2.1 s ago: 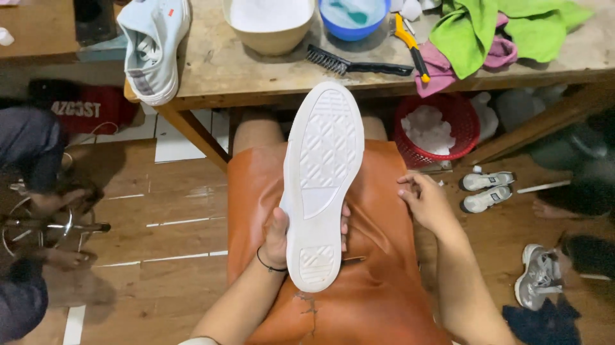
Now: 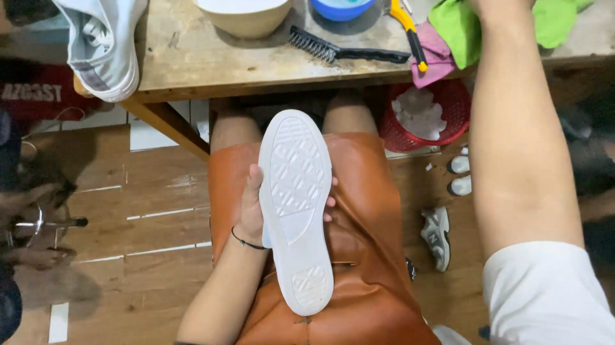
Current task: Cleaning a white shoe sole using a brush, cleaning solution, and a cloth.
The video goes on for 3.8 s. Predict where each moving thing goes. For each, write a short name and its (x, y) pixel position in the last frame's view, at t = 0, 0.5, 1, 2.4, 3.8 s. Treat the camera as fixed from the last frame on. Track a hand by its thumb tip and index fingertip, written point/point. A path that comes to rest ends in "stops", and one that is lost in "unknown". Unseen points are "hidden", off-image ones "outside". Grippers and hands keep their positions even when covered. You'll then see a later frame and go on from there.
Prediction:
white-soled sneaker: (296, 211) (304, 210) (305, 211) (302, 224) (304, 214)
green cloth: hidden hidden hidden (338, 201) (334, 233)
left hand: (250, 162)/(320, 159) (256, 163)/(324, 159) (258, 172)/(325, 164) (301, 195)/(316, 157) (286, 184)/(305, 153)

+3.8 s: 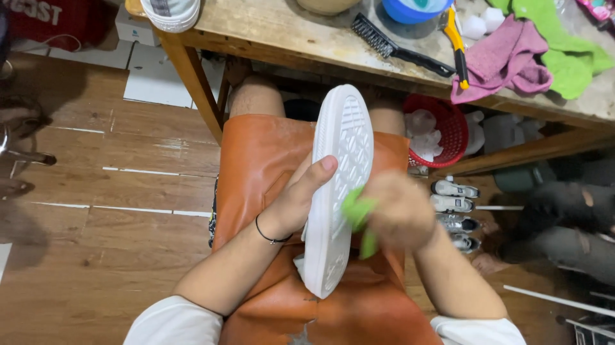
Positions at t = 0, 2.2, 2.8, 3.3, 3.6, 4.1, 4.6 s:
white-soled sneaker: (338, 190) (310, 183) (309, 174) (313, 170) (313, 165) (315, 154) (321, 145)
green cloth: (359, 216) outside outside outside outside stops
small white sponge cube: (493, 18) (493, 18) (493, 18) (493, 18) (493, 18) outside outside
left hand: (334, 155)/(350, 134) (271, 132)/(336, 129) (273, 122)/(326, 119) (279, 117)/(341, 124) (277, 118)/(340, 127) (284, 109)/(344, 120) (290, 104)/(348, 118)
right hand: (356, 218)/(359, 222) outside/(527, 2) outside unknown

